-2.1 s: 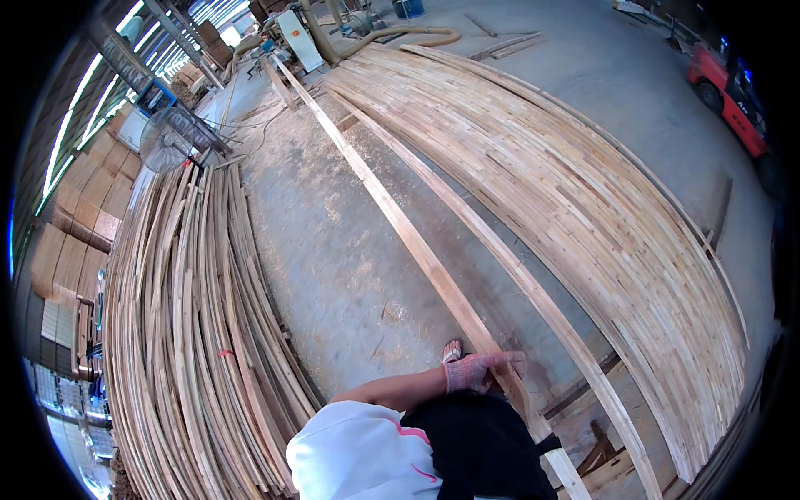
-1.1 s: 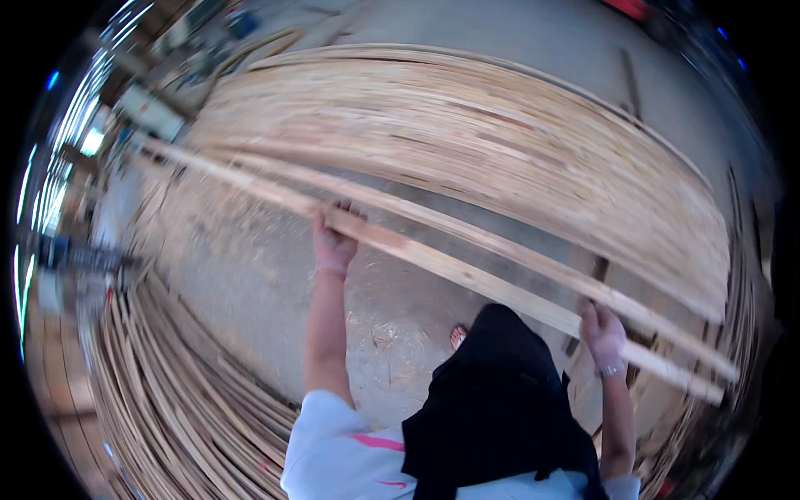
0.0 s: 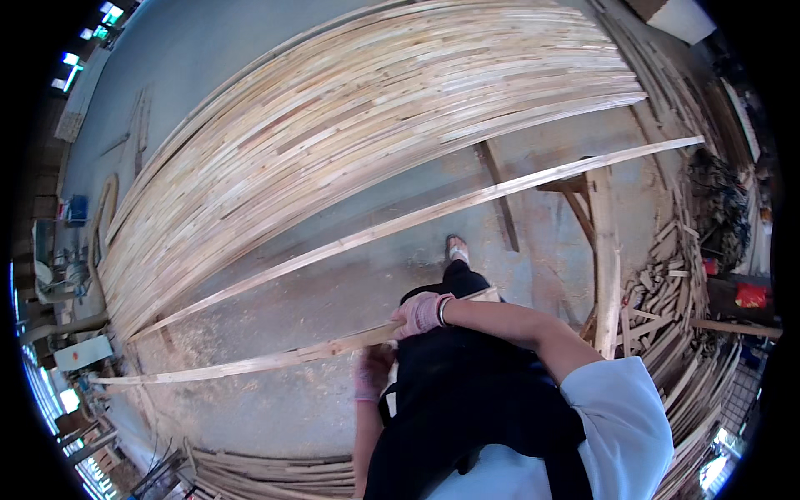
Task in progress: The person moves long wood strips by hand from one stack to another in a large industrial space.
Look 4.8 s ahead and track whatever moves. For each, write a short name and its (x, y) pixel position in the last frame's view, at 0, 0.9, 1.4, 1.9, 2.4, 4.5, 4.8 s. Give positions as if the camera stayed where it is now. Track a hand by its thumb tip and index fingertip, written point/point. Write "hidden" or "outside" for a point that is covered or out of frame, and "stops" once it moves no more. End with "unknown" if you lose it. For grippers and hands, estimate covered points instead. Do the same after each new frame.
long pale wood strip: (281, 359) (128, 398) (128, 398) (128, 398) (128, 398) hidden hidden
long pale wood strip: (375, 232) (334, 262) (299, 314) (281, 340) (287, 351) (278, 346) (277, 344)
left hand: (364, 349)/(377, 344) (377, 403)/(384, 397) (351, 342)/(367, 330) (333, 337)/(344, 331) (357, 339)/(370, 333) (438, 318)/(451, 309) (423, 324)/(432, 314)
right hand: (399, 334)/(402, 322) (504, 198)/(503, 196) (549, 265)/(549, 253) (615, 282)/(620, 280) (632, 250)/(631, 249) (486, 300)/(479, 285) (520, 253)/(529, 248)

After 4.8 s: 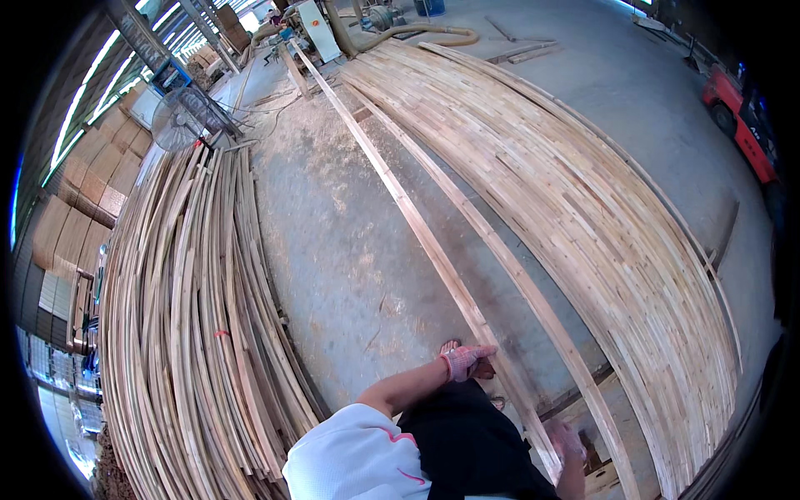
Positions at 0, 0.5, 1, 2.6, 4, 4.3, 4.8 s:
long pale wood strip: (416, 222) (417, 212) (417, 166) (466, 293) (335, 78) stops
long pale wood strip: (481, 227) (481, 227) (481, 227) (481, 227) (445, 221) (415, 209) (415, 226)
left hand: (491, 347)/(495, 355) (509, 367)/(508, 372) (459, 210)/(468, 217) (473, 315)/(471, 328) (462, 293)/(468, 304) (449, 287)/(471, 300) (465, 298)/(474, 308)
right hand: (554, 417)/(553, 426) outside (632, 466)/(627, 473) (492, 317)/(493, 315) (539, 434)/(542, 435) (529, 483)/(543, 482) outside

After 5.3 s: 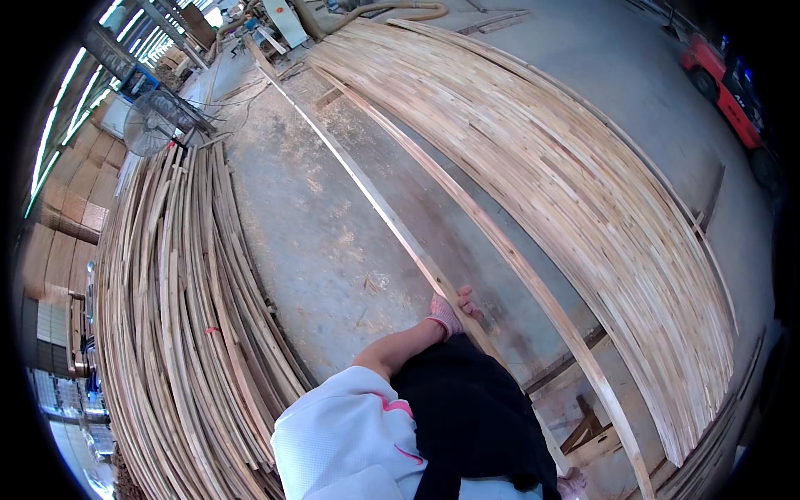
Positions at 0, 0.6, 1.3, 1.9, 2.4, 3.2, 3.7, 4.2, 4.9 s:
long pale wood strip: (390, 220) (383, 212) (382, 206) (402, 204) (389, 186) (396, 162) (428, 210) (458, 228) (328, 90)
left hand: (450, 282)/(466, 290) (435, 276)/(456, 286) (464, 305)/(473, 314) (482, 312)/(487, 314) (475, 327)/(485, 323) (374, 160)/(385, 163) (432, 254)/(436, 263) (436, 268)/(444, 281) (395, 292)/(402, 302)
right hand: (567, 477)/(571, 473) (543, 468)/(555, 467) (513, 391)/(520, 389) (595, 466)/(598, 468) outside (574, 348)/(573, 352) (493, 325)/(508, 321) (489, 321)/(492, 329) (573, 360)/(577, 355)

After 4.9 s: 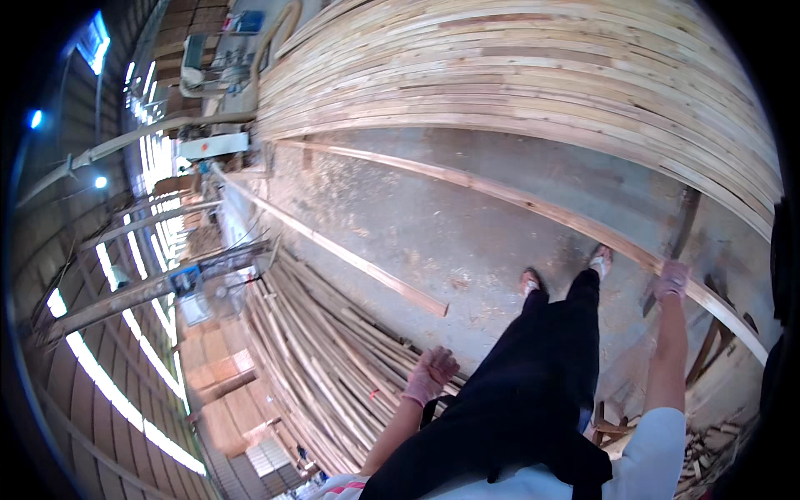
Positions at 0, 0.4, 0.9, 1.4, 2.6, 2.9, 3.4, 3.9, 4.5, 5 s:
long pale wood strip: (506, 194) (488, 188) (415, 247) (373, 275) (367, 295) (363, 293) (365, 275) (362, 287) (370, 289) (346, 293)
left hand: (428, 349)/(441, 350) (429, 355)/(442, 353) (454, 296)/(471, 295) (442, 286)/(464, 285) (446, 308)/(473, 310) (442, 311)/(469, 312) (450, 290)/(471, 295) (508, 326)/(526, 325) (495, 352)/(510, 348) (475, 367)/(489, 354)
right hand: (666, 281)/(671, 269) (663, 268)/(663, 265) (621, 381)/(625, 372) (626, 452)/(637, 440) (656, 422)/(662, 417) (657, 418)/(665, 413) (624, 390)/(633, 386) (526, 365)/(538, 340) (691, 431)/(708, 420) (696, 442)/(711, 434)

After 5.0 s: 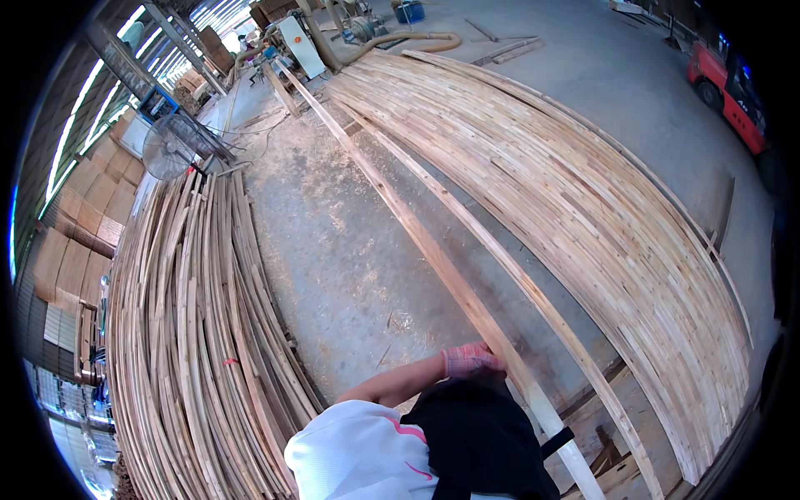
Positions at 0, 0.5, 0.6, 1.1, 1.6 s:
long pale wood strip: (418, 232) (417, 197) (425, 197) (399, 177) (403, 186)
left hand: (503, 362)/(509, 360) (446, 233)/(451, 234) (436, 213)/(441, 216) (505, 345)/(519, 347) (451, 245)/(456, 253)
right hand: outside (626, 419)/(615, 434) (616, 402)/(610, 417) (509, 282)/(512, 283) (580, 397)/(588, 399)

